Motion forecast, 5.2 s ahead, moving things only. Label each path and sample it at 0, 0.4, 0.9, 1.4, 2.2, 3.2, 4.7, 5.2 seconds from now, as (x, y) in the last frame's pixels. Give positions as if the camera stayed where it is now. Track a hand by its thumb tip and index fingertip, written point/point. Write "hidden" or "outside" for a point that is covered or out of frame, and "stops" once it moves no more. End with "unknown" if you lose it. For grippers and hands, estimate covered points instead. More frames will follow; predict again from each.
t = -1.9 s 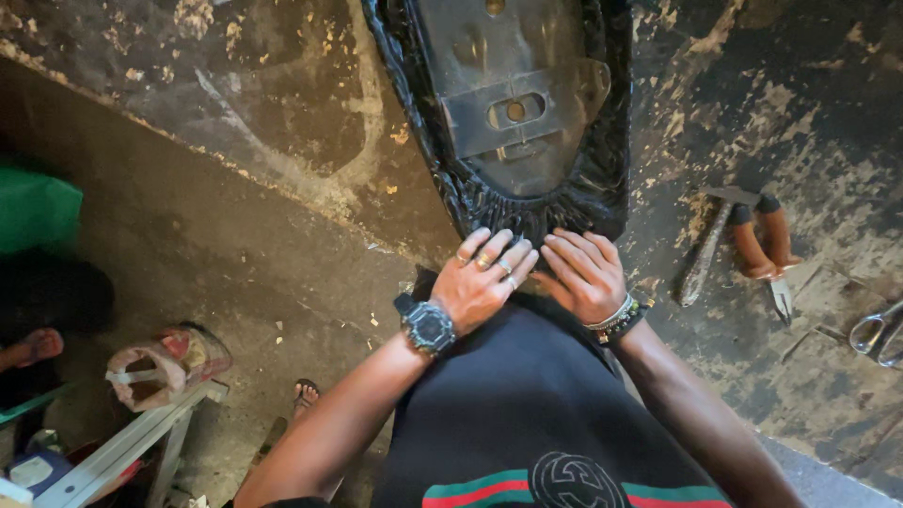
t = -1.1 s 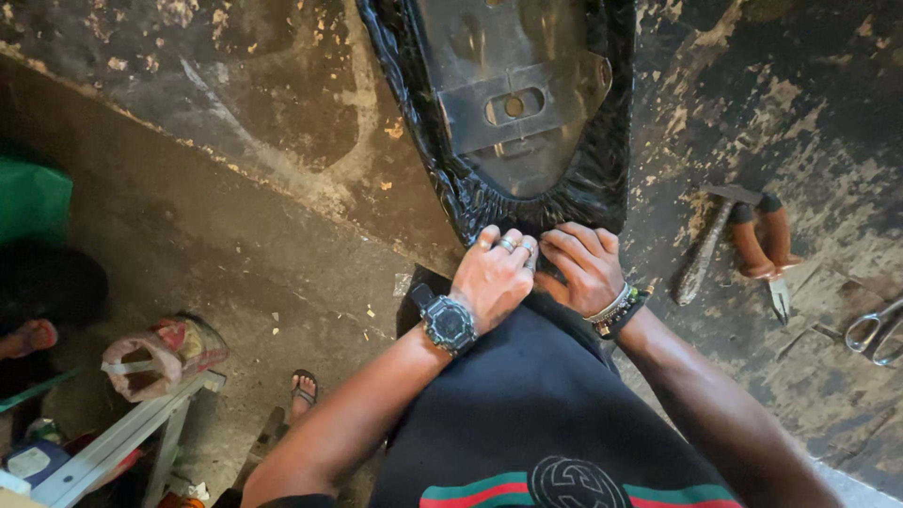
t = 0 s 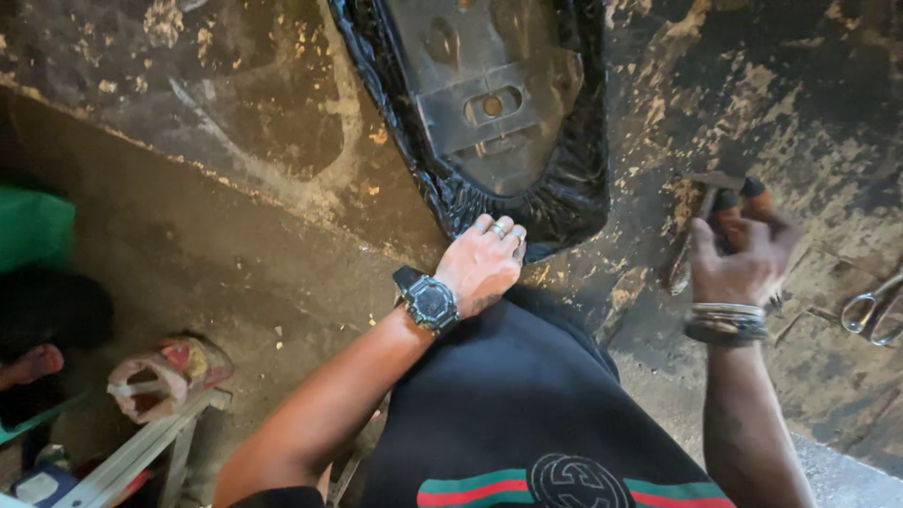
orange-handled pliers: (745, 219) (744, 216) (717, 268) (596, 284) (557, 306) (560, 293) (645, 278) (777, 264)
left hand: (510, 262)/(513, 245) (507, 261)/(511, 243) (511, 257)/(514, 240) (512, 254)/(515, 235) (505, 252)/(506, 234) (501, 256)/(506, 233) (505, 252)/(507, 236) (515, 244)/(517, 224)
right hand: (694, 231)/(725, 230) (718, 229)/(753, 206) (844, 236)/(729, 254) (623, 351)/(584, 274) (583, 347)/(556, 278) (577, 339)/(558, 276) (635, 310)/(629, 284) (674, 248)/(719, 231)

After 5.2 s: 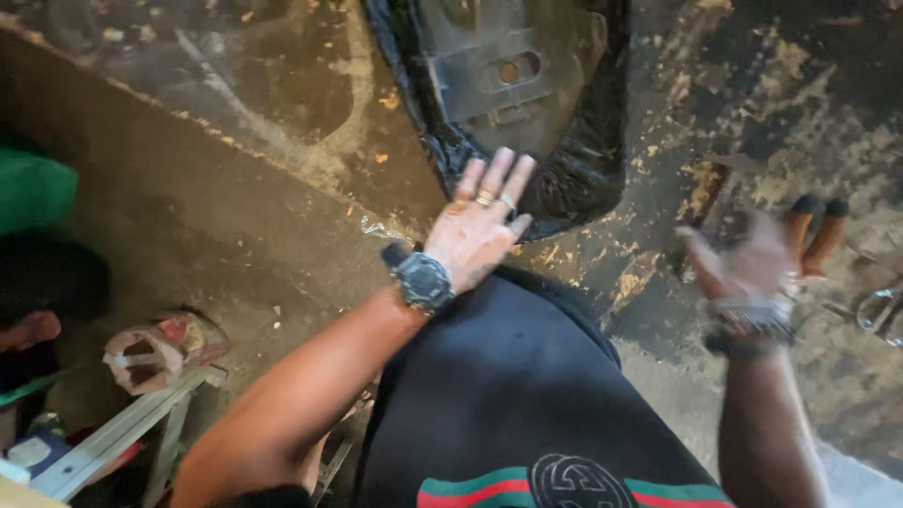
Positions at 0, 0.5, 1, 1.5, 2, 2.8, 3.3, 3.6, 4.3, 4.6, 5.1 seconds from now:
small hammer: (717, 205) (612, 257) (615, 265) (568, 257) (688, 251) (712, 245) (712, 245) (712, 245) (592, 263) (566, 268) (579, 256)
left hand: (523, 225)/(526, 205) (520, 237)/(522, 221) (520, 234)/(516, 218) (518, 230)/(514, 218) (493, 245)/(514, 225) (483, 247)/(498, 229) (484, 244)/(490, 238) (477, 257)/(492, 237) (476, 243)/(492, 232) stops
right hand: (688, 242)/(738, 227) (620, 297)/(626, 255) (613, 294)/(615, 268) (587, 290)/(594, 267) (679, 283)/(669, 275) (498, 265)/(507, 236) (488, 256)/(498, 238) (647, 237)/(693, 238) (600, 300)/(608, 268) (564, 292)/(573, 254) (568, 281)/(572, 252)

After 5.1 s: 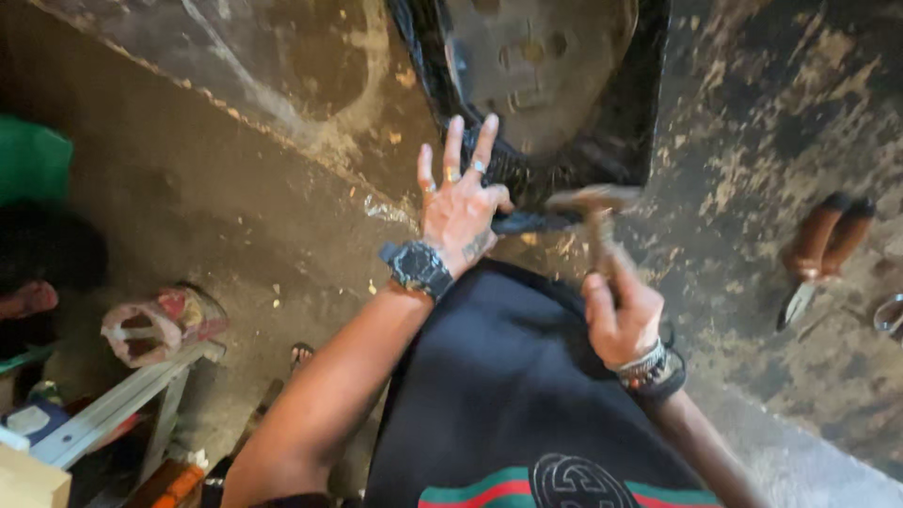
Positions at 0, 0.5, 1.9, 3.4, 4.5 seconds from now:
motorcycle seat with black cover: (531, 55) (527, 60) (535, 70) (548, 80) (559, 92)
small hammer: (602, 247) (569, 250) (780, 251) stops
left hand: (490, 225)/(502, 217) (493, 214)/(507, 205) (485, 244)/(495, 207) (479, 236)/(489, 195) (480, 226)/(497, 192)
right hand: (585, 272)/(590, 243) (575, 276)/(582, 245) (576, 228)/(598, 190) (504, 192)/(517, 179) (482, 226)/(493, 214)

